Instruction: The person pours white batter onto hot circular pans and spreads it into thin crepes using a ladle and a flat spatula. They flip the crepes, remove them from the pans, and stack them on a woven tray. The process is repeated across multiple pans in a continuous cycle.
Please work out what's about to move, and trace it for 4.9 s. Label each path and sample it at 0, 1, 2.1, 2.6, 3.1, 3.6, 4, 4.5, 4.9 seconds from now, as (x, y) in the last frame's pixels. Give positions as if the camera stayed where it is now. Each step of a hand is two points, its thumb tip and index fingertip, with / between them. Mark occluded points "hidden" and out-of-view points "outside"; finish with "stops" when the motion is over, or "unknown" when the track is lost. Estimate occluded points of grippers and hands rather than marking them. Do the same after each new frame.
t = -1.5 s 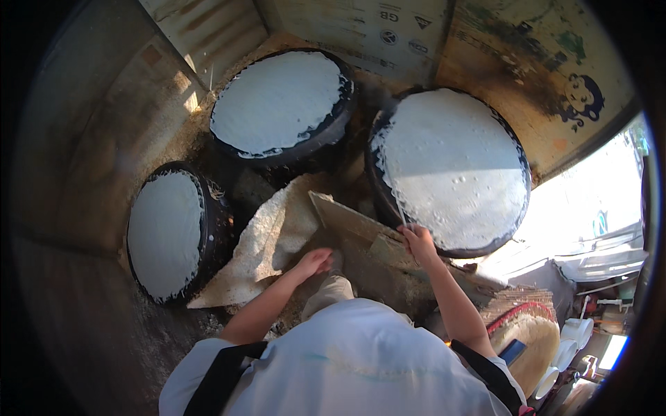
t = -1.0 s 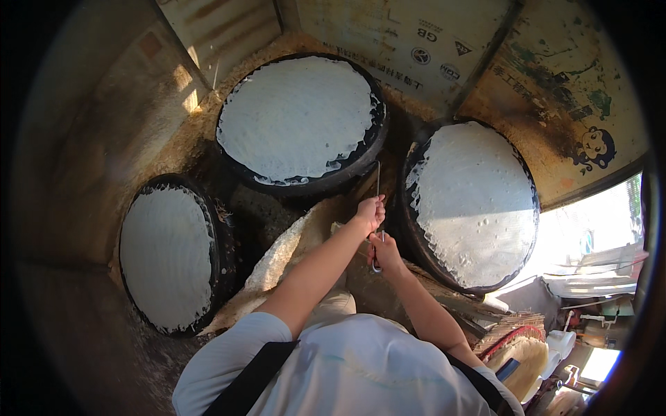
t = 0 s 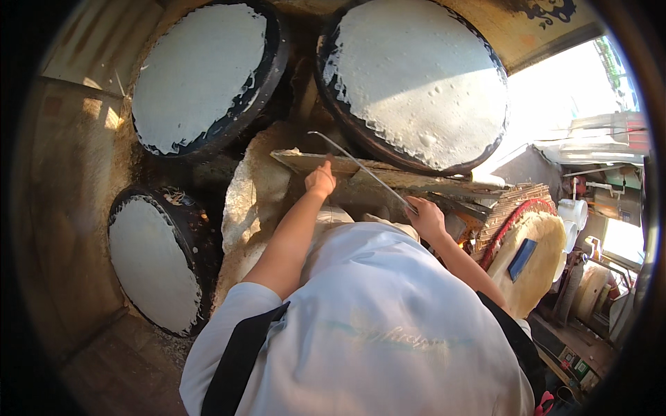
hooked metal rod: (364, 168) (438, 182) (430, 184) (428, 183) (443, 181) (508, 190) (507, 100) (271, 233) (234, 296)
worn wooden board: (380, 179) (386, 185) (382, 188) (381, 186) (378, 184) (387, 182) (309, 155) stops
left hand: (336, 178)/(327, 157) (332, 199)/(320, 168) (330, 207)/(318, 175) (330, 205)/(318, 173) (329, 201)/(318, 168) (327, 180)/(322, 155) (339, 213)/(340, 206) (284, 263)/(296, 262) (235, 289)/(237, 284)
right hand: (412, 213)/(408, 199) (449, 194)/(449, 194) (446, 203)/(446, 201) (444, 201)/(446, 201) (453, 191)/(455, 191) (504, 200)/(508, 197) (487, 165)/(490, 165) (317, 224)/(321, 220) (245, 294)/(246, 288)

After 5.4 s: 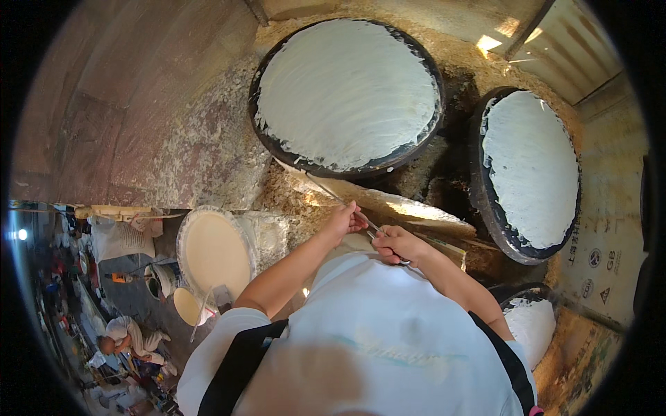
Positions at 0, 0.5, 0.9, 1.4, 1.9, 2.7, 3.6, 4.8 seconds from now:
hooked metal rod: (349, 207) (420, 222) (462, 217) (423, 284) (409, 375) outside (377, 409) (376, 409)
blue flat scraper: outside outside outside outside outside outside outside (254, 392)
left hand: (351, 201)/(359, 210) (428, 220)/(426, 232) (467, 217)/(461, 228) (440, 254)/(436, 263) (441, 267)/(439, 274) (392, 328)/(387, 330) (382, 415)/(377, 414) outside
right hand: (375, 242)/(385, 241) (439, 263)/(447, 264) (463, 251)/(466, 257) (399, 329)/(404, 336) (379, 376)/(386, 379) (360, 414)/outside outside (246, 392)/(246, 385)

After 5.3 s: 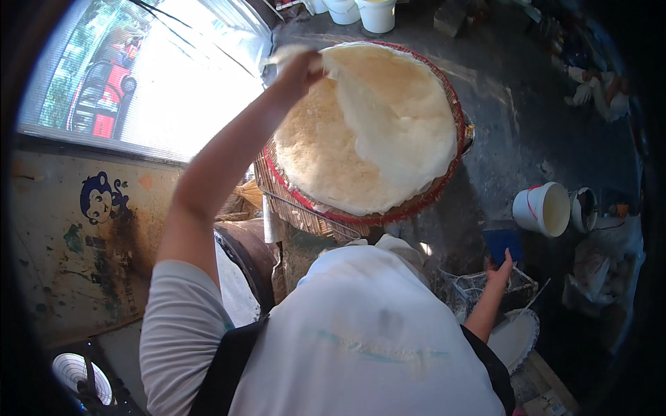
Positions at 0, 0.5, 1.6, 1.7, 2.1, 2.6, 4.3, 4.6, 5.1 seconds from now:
hooked metal rod: (310, 212) (310, 212) (304, 206) (303, 207) (289, 210) (287, 215) stops
blue flat scraper: (503, 245) (509, 217) (469, 212) (453, 212) (352, 210) (360, 195) (360, 213) stops
large cooked crepe: (385, 114) (435, 28) (359, 120) stops
left hand: (319, 52)/(317, 52) outside (312, 192)/(305, 197) (318, 194)/(311, 195) (325, 188)/(330, 191) (331, 214)/(341, 211) (322, 223)/(325, 231) (323, 219)/(324, 227) (322, 223)/(331, 229)
right hand: (509, 248)/(506, 249) (515, 230)/(511, 226) (470, 224)/(467, 217) (456, 223)/(455, 216) (363, 219)/(368, 207) (370, 207)/(376, 196) (368, 217)/(373, 210) stops

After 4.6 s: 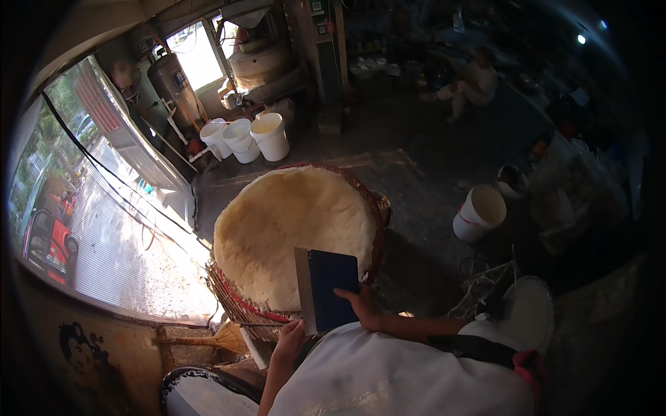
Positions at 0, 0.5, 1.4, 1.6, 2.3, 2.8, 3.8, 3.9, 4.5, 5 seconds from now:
left hand: (301, 320)/(305, 326) (302, 320)/(311, 322) (305, 321)/(316, 319) stops

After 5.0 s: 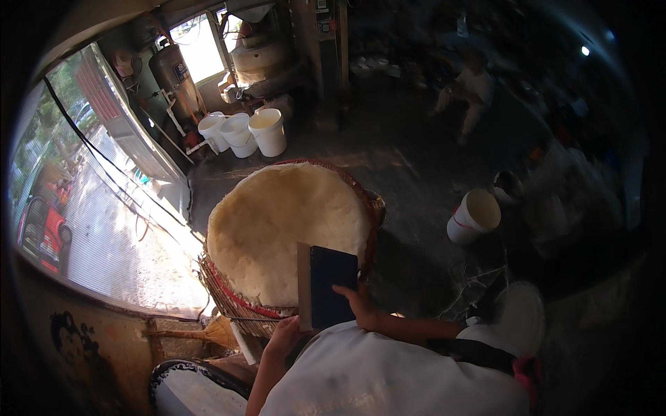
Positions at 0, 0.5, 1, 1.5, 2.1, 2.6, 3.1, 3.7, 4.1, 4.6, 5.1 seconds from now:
blue flat scraper: (328, 286) (330, 283) (329, 284) (320, 275) (320, 289) (319, 290) (308, 297) (310, 299) (322, 283) (335, 282) (336, 280)
left hand: (297, 316)/(308, 317) (300, 313)/(311, 313) (298, 314)/(303, 321) (293, 311)/(304, 310) (305, 316)/(312, 319) (302, 317)/(307, 319) (284, 295)/(290, 295) (285, 294)/(289, 295) (300, 310)/(302, 310) (293, 310)/(299, 311) (306, 312)/(312, 315)
right hand: (336, 284)/(335, 280) (337, 287)/(338, 281) (335, 284)/(337, 279) (328, 276)/(332, 265) (326, 293)/(329, 283) (326, 294)/(329, 286) (320, 304)/(322, 292) (323, 306)/(326, 294) (335, 283)/(339, 276) (343, 283)/(348, 272) (348, 274)/(347, 275)

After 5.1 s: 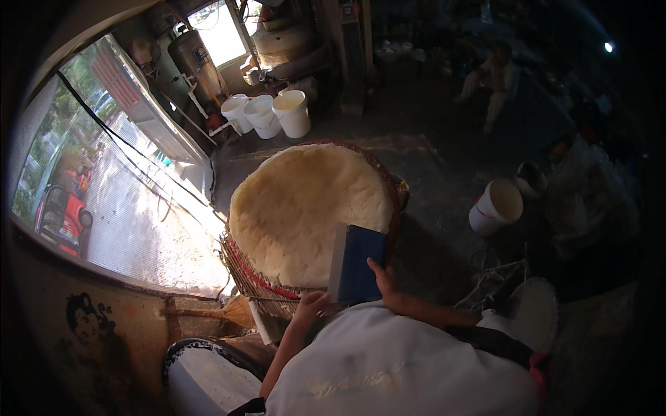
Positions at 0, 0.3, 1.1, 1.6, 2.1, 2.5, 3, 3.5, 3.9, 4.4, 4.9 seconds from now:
hooked metal rod: (289, 300) (286, 300) (290, 300) (285, 301) (289, 299) (290, 301) (290, 300) (291, 300) (295, 299) (313, 322) (284, 318)
blue flat scraper: (357, 263) (355, 263) (350, 271) (408, 156) (332, 260) (330, 274) (335, 270) (351, 262) (365, 242) (313, 280) (299, 354)
left hand: (325, 293)/(331, 297) (329, 295)/(333, 294) (330, 305)/(331, 301) (321, 294)/(320, 293) (334, 304)/(325, 282) (333, 307)/(331, 308) (333, 305)/(333, 307) (333, 302)/(334, 306) (340, 286)/(343, 288) (322, 326)/(327, 331) (334, 412)/(333, 408)
right hand: (369, 257)/(368, 259) (363, 261)/(366, 258) (359, 273)/(361, 268) (410, 176)/(412, 174) (346, 262)/(350, 249) (341, 277)/(343, 268) (347, 273)/(349, 267) (362, 261)/(362, 257) (373, 241)/(373, 235) (322, 273)/(318, 270) (297, 349)/(293, 344)

